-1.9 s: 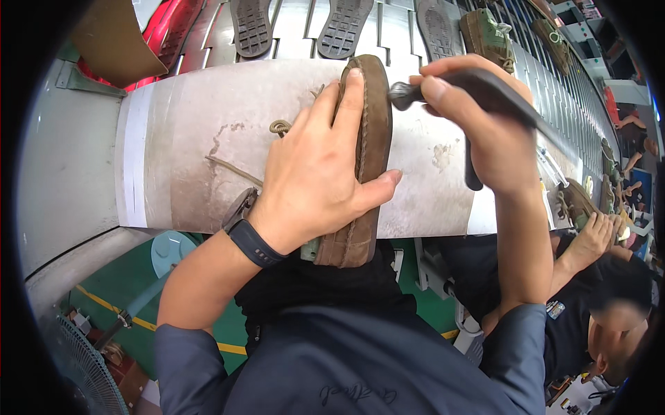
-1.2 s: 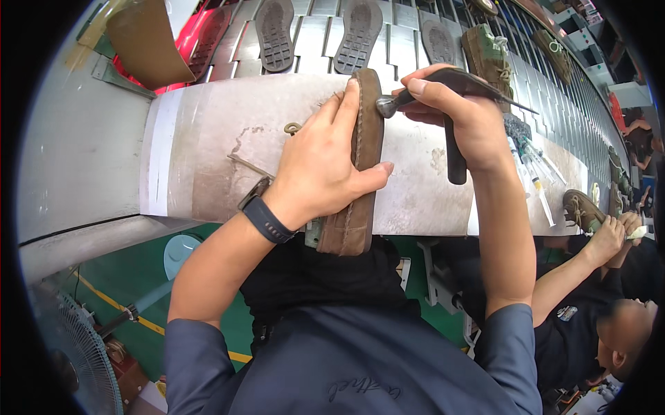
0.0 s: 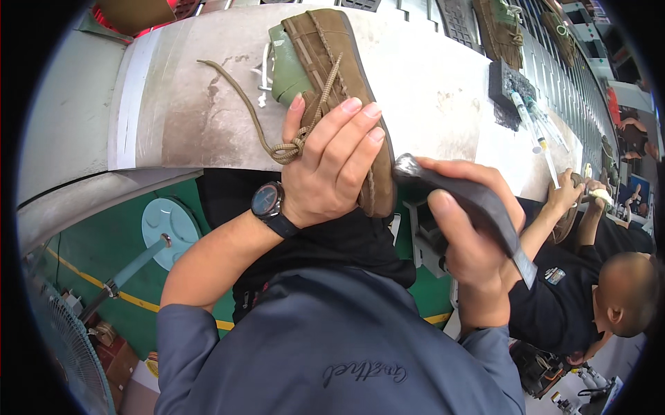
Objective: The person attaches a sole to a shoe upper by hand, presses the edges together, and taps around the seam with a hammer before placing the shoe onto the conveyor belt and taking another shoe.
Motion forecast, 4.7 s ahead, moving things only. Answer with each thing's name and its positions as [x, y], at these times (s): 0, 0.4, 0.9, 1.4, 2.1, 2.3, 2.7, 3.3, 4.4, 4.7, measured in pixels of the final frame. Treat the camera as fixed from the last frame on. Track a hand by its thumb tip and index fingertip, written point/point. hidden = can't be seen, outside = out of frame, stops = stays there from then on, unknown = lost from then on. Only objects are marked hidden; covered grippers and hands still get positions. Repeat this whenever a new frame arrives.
cobbler's hammer: [473, 202] [470, 125] [430, 15] outside [408, 52] [412, 52] [411, 27] stops
brown and green laced shoe: [335, 104] [319, 95] [311, 72] [322, 78] [264, 60] outside outside stops
brown and green shoe upper: hidden hidden hidden outside outside outside outside outside [304, 44] [217, 48]
dark rubber sole: [457, 21] [457, 21] [457, 21] [457, 21] [457, 21] [457, 21] [457, 21] outside outside [333, 52]
left hand: [368, 147]/[378, 131] [373, 145]/[379, 132] [370, 154]/[378, 143] [379, 169]/[364, 141] [255, 147]/[202, 93] outside [360, 10]/outside [282, 138]/[271, 89] [304, 75]/[304, 13] [225, 57]/outside
right hand: [436, 194]/[447, 161] [432, 144]/[430, 125] [399, 67]/[396, 65] outside [418, 88]/[413, 54] [411, 87]/[409, 55] outside outside outside [335, 63]/[326, 55]

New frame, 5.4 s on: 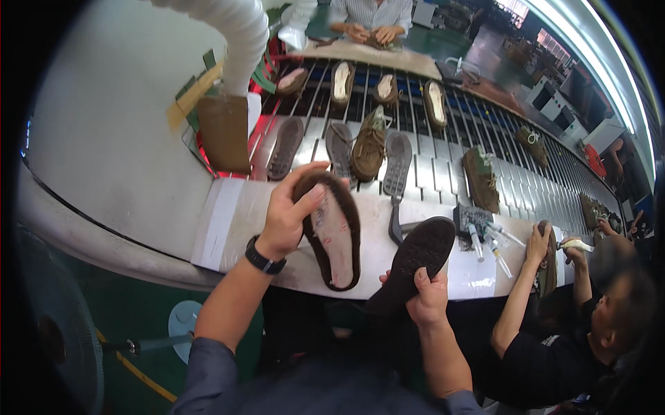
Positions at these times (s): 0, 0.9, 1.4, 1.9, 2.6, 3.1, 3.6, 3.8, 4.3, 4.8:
brown and green shoe upper: [330, 230] [357, 217] [357, 219] [345, 248] [367, 239] [367, 238] [344, 258] [341, 252] [326, 251] [297, 256]
dark rubber sole: [412, 265] [349, 235] [347, 236] [355, 231] [380, 215] [374, 213] [348, 232] [316, 258] [292, 256] [268, 252]
left hand: [320, 187]/[326, 160] [346, 244]/[355, 186] [344, 246]/[353, 190] [330, 159]/[360, 172] [336, 144]/[368, 151] [351, 161]/[366, 150] [317, 200]/[337, 170] [279, 233]/[304, 202] [263, 235]/[275, 216] [244, 225]/[255, 219]
right hand: [417, 266]/[403, 254] [354, 257]/[343, 248] [355, 256]/[342, 249] [362, 231]/[346, 227] [384, 208]/[363, 207] [385, 203]/[362, 201] [358, 232]/[346, 222] [325, 268]/[324, 260] [300, 268]/[305, 267] [289, 262]/[296, 258]

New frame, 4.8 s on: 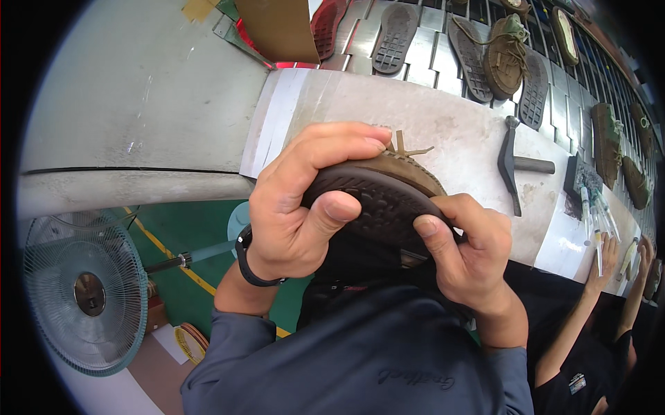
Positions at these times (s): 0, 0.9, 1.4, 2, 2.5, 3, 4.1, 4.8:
brown and green shoe upper: [395, 174] [406, 164] [407, 171] [418, 166] [428, 163] [424, 181] [450, 125] [464, 135]
dark rubber sole: [382, 207] [379, 207] [398, 209] [409, 204] [419, 202] [440, 210] [477, 158] [477, 166]
left hand: [349, 169]/[365, 146] [356, 204]/[342, 179] [366, 201]/[367, 180] [386, 195]/[378, 183] [399, 191]/[384, 184] [483, 160]/[469, 120] [470, 227]/[468, 69] [475, 223]/[487, 92]
right hand: [410, 218]/[420, 211] [400, 205]/[420, 201] [427, 205]/[440, 197] [435, 199]/[445, 186] [434, 195]/[449, 186] [503, 216]/[513, 199] [436, 175]/[493, 166] [440, 181]/[492, 161]

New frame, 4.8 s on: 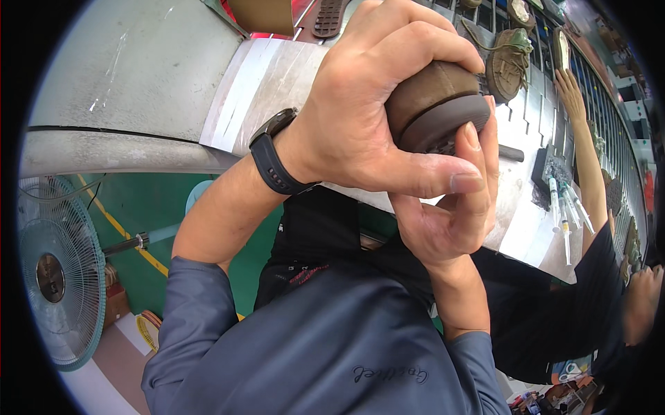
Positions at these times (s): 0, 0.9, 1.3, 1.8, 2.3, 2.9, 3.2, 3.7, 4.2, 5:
brown and green shoe upper: [428, 93] [442, 79] [397, 139] [401, 140] [410, 147] [406, 145] [406, 145] [408, 144] [414, 148] [446, 93]
dark rubber sole: [442, 127] [442, 151] [422, 144] [426, 145] [436, 147] [432, 146] [432, 147] [432, 145] [439, 145] [460, 113]
left hand: [439, 187]/[457, 53] [469, 81]/[469, 48] [398, 37]/[415, 61] [407, 41]/[417, 67] [422, 45]/[417, 72] [420, 47]/[413, 73] [415, 43]/[410, 73] [418, 44]/[410, 73] [427, 47]/[421, 75] [485, 64]/[476, 21]
right hand: [400, 145]/[459, 118] [417, 147]/[455, 97] [410, 119]/[415, 72] [416, 119]/[414, 74] [427, 88]/[439, 94] [422, 104]/[437, 93] [423, 113]/[435, 94] [422, 137]/[433, 90] [424, 166]/[448, 93] [436, 98]/[488, 55]

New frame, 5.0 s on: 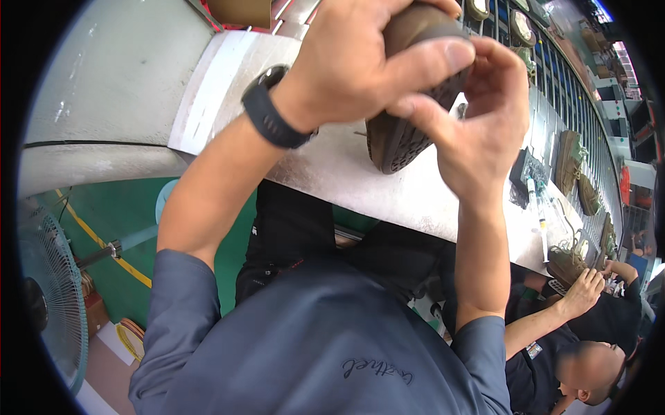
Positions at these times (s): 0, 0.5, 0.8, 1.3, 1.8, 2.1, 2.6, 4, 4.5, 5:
brown and green shoe upper: [405, 88] [410, 136] [417, 147] [341, 155] [357, 160] [386, 154] [408, 148] stops
dark rubber sole: [421, 109] [396, 168] [388, 186] [339, 188] [359, 191] [405, 175] [415, 171] [414, 166] [411, 167] [410, 172]
left hand: [450, 55]/[442, 9] [421, 192]/[427, 103] [409, 210]/[407, 140] [302, 198]/[282, 148] [330, 186]/[330, 159] [364, 197]/[344, 153] [380, 208]/[395, 128] [390, 196]/[389, 119] stops
right hand: [395, 94]/[456, 47] [414, 172]/[443, 152] [393, 184]/[429, 169] [359, 194]/[375, 163] [383, 185]/[393, 168] [447, 117]/[453, 104] [472, 79]/[438, 87] [434, 83]/[445, 70] [450, 85]/[447, 77] [456, 92]/[450, 79]

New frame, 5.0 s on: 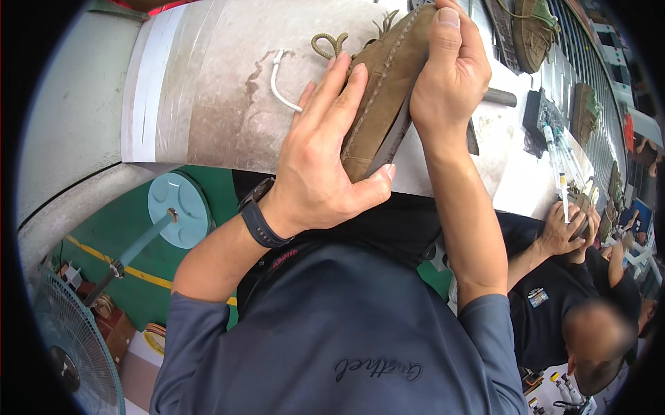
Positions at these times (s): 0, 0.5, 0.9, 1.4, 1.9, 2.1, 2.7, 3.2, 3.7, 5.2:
cobbler's hammer: [497, 96] [497, 96] [497, 96] [462, 152] [499, 200] [483, 222] [509, 184] [553, 99] [556, 82] [618, 274]
brown and green shoe upper: [387, 91] [371, 112] [379, 104] [416, 102] [427, 101] [420, 108] [398, 107] [423, 109] [424, 104] [549, 116]
dark rubber sole: [398, 127] [386, 152] [393, 152] [436, 130] [443, 122] [439, 124] [429, 105] [449, 113] [449, 111] [573, 124]
left hand: [379, 166]/[361, 66] [379, 162]/[360, 66] [394, 157]/[358, 57] [426, 112]/[403, 49] [426, 117]/[414, 53] [420, 109]/[403, 49] [429, 109]/[393, 23] [439, 116]/[426, 25] [436, 118]/[430, 28] [525, 157]/[594, 81]
right hand: [447, 16]/[436, 2] [380, 46]/[408, 24] [398, 47]/[404, 16] [471, 159]/[465, 125] [448, 190]/[454, 165] [437, 207]/[447, 179] [470, 156]/[479, 137] [525, 70]/[514, 63] [529, 54]/[514, 47] [624, 286]/[635, 210]

